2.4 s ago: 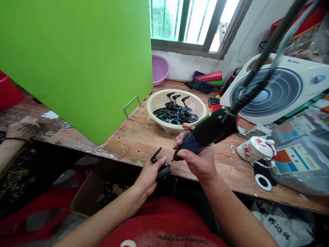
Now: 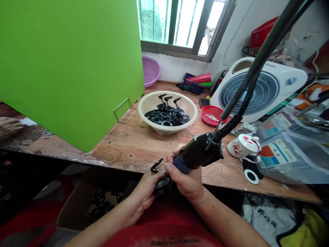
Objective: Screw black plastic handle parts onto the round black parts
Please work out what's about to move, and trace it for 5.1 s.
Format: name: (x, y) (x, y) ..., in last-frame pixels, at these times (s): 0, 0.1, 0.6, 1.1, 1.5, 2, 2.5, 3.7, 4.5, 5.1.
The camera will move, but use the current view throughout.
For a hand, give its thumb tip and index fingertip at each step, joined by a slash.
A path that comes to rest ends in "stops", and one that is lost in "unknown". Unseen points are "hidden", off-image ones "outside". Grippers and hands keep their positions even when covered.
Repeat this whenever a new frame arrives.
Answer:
black and blue electric screwdriver: (196, 154) (196, 153) (181, 117) stops
round black part with ring handle: (161, 182) (162, 182) (146, 187) hidden hidden hidden hidden hidden hidden hidden
round black part with ring handle: (162, 104) (162, 104) (162, 104) (162, 104) (160, 100) (161, 103) (149, 85) (142, 140) (162, 164) (164, 167)
round black part with ring handle: (168, 106) (168, 106) (168, 106) (168, 106) (168, 106) (167, 104) (158, 87) (128, 138) stops
left hand: (167, 168)/(169, 168) (168, 169)/(169, 168) (155, 181)/(152, 183) (134, 148)/(133, 144) (165, 96)/(162, 91) (173, 93)/(169, 94) (159, 66)/(148, 68) (146, 142)/(149, 135) (163, 169)/(165, 163) (163, 169)/(167, 166)
right hand: (164, 166)/(174, 154) (165, 167)/(175, 155) (194, 152)/(190, 134) (206, 147)/(205, 148) (206, 147)/(205, 147) (207, 145)/(205, 148) (208, 146)/(206, 148) (206, 148)/(206, 148) (170, 166)/(170, 168) (169, 167)/(168, 170)

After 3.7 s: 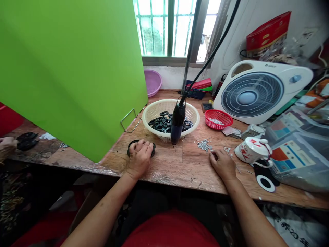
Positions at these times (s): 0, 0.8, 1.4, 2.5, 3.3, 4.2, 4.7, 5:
black and blue electric screwdriver: (178, 122) (178, 122) (178, 122) (191, 139) (191, 158) (184, 136) stops
round black part with ring handle: (147, 149) (168, 172) (170, 174) (160, 178) (165, 194) hidden hidden hidden
round black part with ring handle: (134, 148) (134, 149) (134, 149) (134, 149) (134, 149) (136, 148) (168, 169) (172, 172)
left hand: (151, 150)/(154, 143) (169, 177)/(171, 171) (168, 178)/(172, 174) (163, 167)/(166, 172) (174, 179)/(174, 182) (141, 151)/(140, 146) (167, 174)/(170, 168) (171, 177)/(174, 172)
right hand: (212, 154)/(212, 154) (176, 174)/(175, 176) (174, 175)/(174, 178) (174, 150)/(176, 134) (171, 173)/(173, 161) (215, 152)/(216, 153) (215, 154)/(217, 156) (213, 157)/(215, 160)

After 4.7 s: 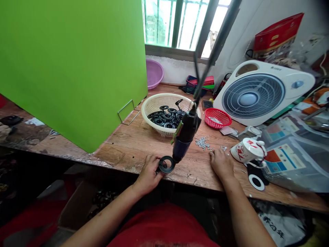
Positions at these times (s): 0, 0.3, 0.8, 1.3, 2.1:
black and blue electric screwdriver: (186, 134) (186, 134) (186, 134) (186, 134) (190, 122)
round black part with ring handle: (166, 165) (169, 167) (175, 170) (176, 171) (165, 173)
left hand: (164, 169)/(168, 163) (168, 172)/(171, 167) (173, 174)/(175, 169) (172, 174)/(175, 169) (170, 167)/(170, 168)
right hand: (212, 153)/(213, 154) (210, 155)/(212, 158) (177, 168)/(175, 170) (178, 169)/(175, 171) (180, 133)/(180, 122)

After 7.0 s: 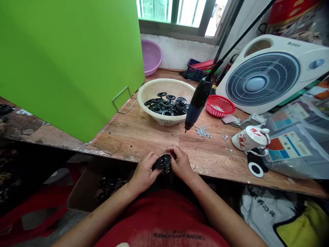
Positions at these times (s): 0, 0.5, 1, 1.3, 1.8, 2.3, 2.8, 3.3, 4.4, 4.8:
black and blue electric screwdriver: (198, 103) (198, 103) (198, 103) (198, 103) (198, 103) (198, 103) (198, 103) (193, 115) (191, 148) (188, 121)
round black part with ring handle: (163, 163) (166, 150) (166, 148) (165, 148) (166, 150) (166, 150) (166, 151) (161, 157) (161, 178) hidden
left hand: (164, 165)/(164, 160) (168, 156)/(166, 148) (169, 156)/(165, 150) (169, 156)/(167, 148) (171, 159)/(171, 152) (171, 160)/(171, 151) (171, 160)/(171, 152) (168, 152)/(167, 154) (170, 167)/(172, 170) (118, 172)/(122, 165)
right hand: (170, 155)/(166, 152) (173, 149)/(173, 150) (174, 152)/(173, 147) (173, 152)/(173, 148) (174, 153)/(175, 149) (173, 153)/(175, 150) (173, 153)/(174, 148) (176, 132)/(177, 114) (163, 163)/(168, 148) (203, 137)/(203, 135)

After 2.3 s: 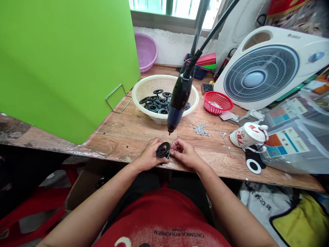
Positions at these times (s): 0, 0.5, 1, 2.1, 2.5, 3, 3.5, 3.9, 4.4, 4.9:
black and blue electric screwdriver: (179, 102) (179, 102) (190, 114) (188, 149) (185, 119) stops
round black part with ring handle: (163, 150) (163, 151) (157, 158) (158, 180) hidden hidden hidden hidden hidden hidden
round black part with ring handle: hidden hidden hidden hidden hidden hidden hidden (153, 90) (153, 147) (159, 150)
left hand: (169, 160)/(169, 151) (169, 161)/(168, 152) (165, 153)/(164, 155) (167, 169)/(169, 171) (114, 174)/(118, 167) (171, 101)/(177, 100) unknown
right hand: (171, 153)/(173, 150) (170, 153)/(171, 147) (171, 133)/(173, 113) (158, 167)/(163, 150) (201, 135)/(201, 134) (203, 136)/(202, 137) (204, 136)/(204, 138) (205, 136)/(204, 137) (178, 149)/(179, 151) (169, 152)/(170, 154)

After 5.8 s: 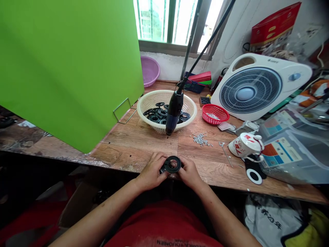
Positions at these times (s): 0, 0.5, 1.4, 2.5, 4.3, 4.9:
black and blue electric screwdriver: (174, 112) (174, 112) (174, 112) (201, 148) (173, 125) (173, 125)
round black part with ring handle: (172, 165) (173, 166) (173, 167) (158, 175) hidden hidden
round black part with ring handle: hidden hidden hidden hidden (178, 109) (143, 121)
left hand: (168, 171)/(171, 164) (169, 171)/(174, 163) (170, 172)/(174, 166) (165, 162)/(163, 166) (180, 109)/(178, 108) (144, 121)/(141, 117)
right hand: (174, 163)/(174, 166) (176, 165)/(173, 168) (178, 162)/(176, 164) (181, 164)/(178, 143) (205, 146)/(205, 147) (207, 146)/(207, 148)

